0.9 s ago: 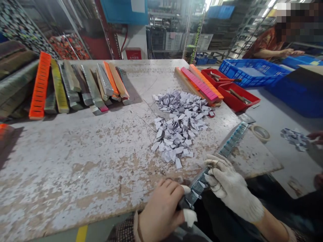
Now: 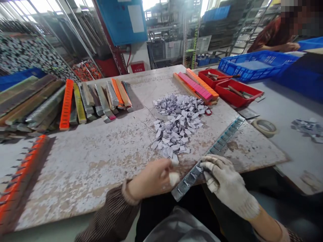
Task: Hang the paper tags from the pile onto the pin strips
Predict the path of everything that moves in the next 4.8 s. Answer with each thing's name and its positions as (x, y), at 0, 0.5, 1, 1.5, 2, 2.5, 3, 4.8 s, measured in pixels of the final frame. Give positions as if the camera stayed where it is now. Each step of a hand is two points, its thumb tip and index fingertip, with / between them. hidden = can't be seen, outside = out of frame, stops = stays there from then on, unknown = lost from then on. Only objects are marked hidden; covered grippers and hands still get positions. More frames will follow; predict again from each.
blue-grey pin strip: (210, 157) (204, 158) (204, 158) (209, 157) (211, 161) (205, 161) (206, 159) (205, 163)
white paper tag: hidden hidden (197, 154) (210, 158) (200, 169) (197, 171) (197, 171) hidden
left hand: (178, 178)/(177, 170) (183, 150)/(188, 151) (194, 156)/(188, 152) (193, 176)/(187, 164) (182, 199)/(186, 184) (177, 178)/(175, 169) (174, 145)/(173, 150) (192, 163)/(192, 150)
right hand: (210, 171)/(204, 165) (224, 167)/(217, 163) (204, 157)/(202, 151) (218, 159)/(212, 159) (205, 159)/(204, 161) (198, 164)/(202, 168) (214, 158)/(214, 157) (201, 150)/(198, 150)

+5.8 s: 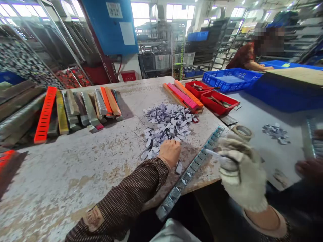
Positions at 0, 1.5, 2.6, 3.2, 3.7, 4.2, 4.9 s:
blue-grey pin strip: (194, 168) (187, 176) (193, 166) (192, 170) (189, 176) stops
white paper tag: hidden (166, 173) (207, 167) (200, 163) (195, 173) hidden hidden
left hand: (176, 149)/(178, 148) (166, 182)/(168, 182) (191, 201)/(184, 197) (165, 218)/(175, 200) (173, 226)/(170, 204) (168, 172)/(168, 172) (175, 163)/(177, 164)
right hand: (220, 152)/(216, 141) (192, 165)/(194, 168) (215, 167)/(206, 163) (201, 160)/(200, 161) (194, 168)/(194, 169) unknown

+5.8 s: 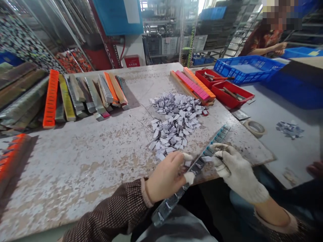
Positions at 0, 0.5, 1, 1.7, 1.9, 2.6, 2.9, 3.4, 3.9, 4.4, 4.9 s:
white paper tag: (207, 159) (200, 159) (198, 160) (205, 157) (205, 157) hidden hidden hidden hidden hidden hidden
white paper tag: hidden hidden hidden hidden hidden (199, 159) (197, 166) (208, 154) (204, 162) (204, 162) hidden
left hand: (191, 176)/(193, 164) (186, 201)/(185, 188) (184, 205)/(184, 190) (186, 145)/(187, 147) (181, 142)/(185, 143) (202, 170)/(198, 162) (204, 175)/(199, 175) (185, 193)/(187, 182) (189, 196)/(187, 181) (193, 198)/(186, 183) (164, 150)/(163, 147)
right hand: (214, 158)/(214, 159) (207, 156)/(207, 156) (204, 156)/(200, 157) (222, 161)/(222, 162) (227, 164)/(227, 165) (209, 156)/(201, 155) (211, 168)/(207, 171) (211, 153)/(212, 156) (209, 154)/(208, 154) (211, 155)/(208, 153) (205, 157)/(204, 157)

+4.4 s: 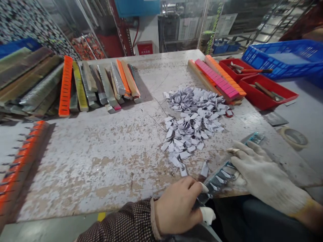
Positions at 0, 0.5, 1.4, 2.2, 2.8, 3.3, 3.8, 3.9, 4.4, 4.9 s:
blue-grey pin strip: (213, 186) (208, 190) (209, 203) (205, 189) (203, 188) (203, 192) (198, 201) (198, 201) (201, 186) (200, 187)
white paper tag: hidden hidden hidden hidden hidden hidden (191, 153) (210, 147) (235, 161) (232, 160)
white paper tag: hidden hidden hidden hidden hidden hidden hidden hidden (197, 164) (202, 173)
left hand: (212, 219)/(204, 198) (178, 154)/(178, 150) (217, 186)/(215, 172) (200, 212)/(207, 197) (180, 149)/(179, 144) (166, 149)/(164, 139) (185, 160)/(177, 150) (189, 162)/(181, 151) (197, 167)/(189, 158) (203, 174)/(194, 166)
right hand: (235, 167)/(231, 164) (228, 169)/(226, 168) unknown

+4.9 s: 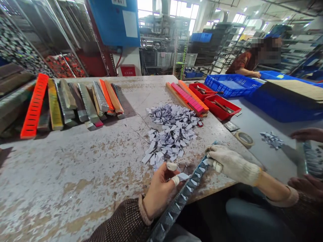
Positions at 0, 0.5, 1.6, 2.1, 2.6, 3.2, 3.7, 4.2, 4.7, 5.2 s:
blue-grey pin strip: (185, 193) (184, 194) (188, 184) (189, 196) (192, 185) (191, 183) (188, 188) (192, 193) stops
white paper tag: (183, 177) (188, 182) (187, 181) (199, 169) (213, 157) (212, 157) hidden hidden hidden hidden
left hand: (183, 177)/(176, 172) (189, 184)/(183, 178) (188, 181)/(179, 176) (201, 174)/(191, 167) (192, 198)/(196, 189) (191, 202)/(195, 192) (196, 213)/(190, 199) (183, 145)/(182, 143) (174, 161)/(176, 157) (181, 147)/(180, 146)
right hand: (208, 158)/(211, 161) (207, 161)/(208, 165) (203, 160)/(202, 162) (203, 165)/(200, 163) (220, 154)/(218, 154) (213, 154)/(211, 154) (205, 159)/(207, 163) (226, 163)/(223, 165) (222, 163)/(221, 165) (227, 166)/(225, 168)

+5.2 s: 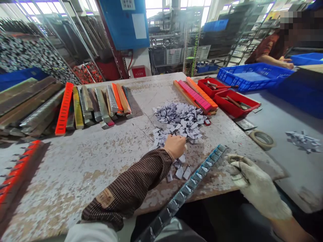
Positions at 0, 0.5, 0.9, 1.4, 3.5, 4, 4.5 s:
blue-grey pin strip: (186, 191) (186, 191) (186, 191) (186, 191) (182, 195) (180, 200) (169, 207)
white paper tag: hidden hidden hidden (194, 142) (216, 160) (215, 161) hidden
white paper tag: hidden hidden hidden hidden (184, 172) (184, 170) (192, 171)
left hand: (184, 146)/(183, 145) (178, 152)/(177, 146) (176, 150)/(178, 147) (177, 146)/(180, 141) (185, 174)/(185, 167) (186, 172)/(185, 164) (191, 178)/(188, 161)
right hand: (231, 168)/(229, 169) (225, 164)/(223, 166) (225, 164)/(223, 166) (199, 154)/(199, 151) (217, 158)/(216, 159) (215, 159)/(215, 160) (204, 169)/(198, 165)

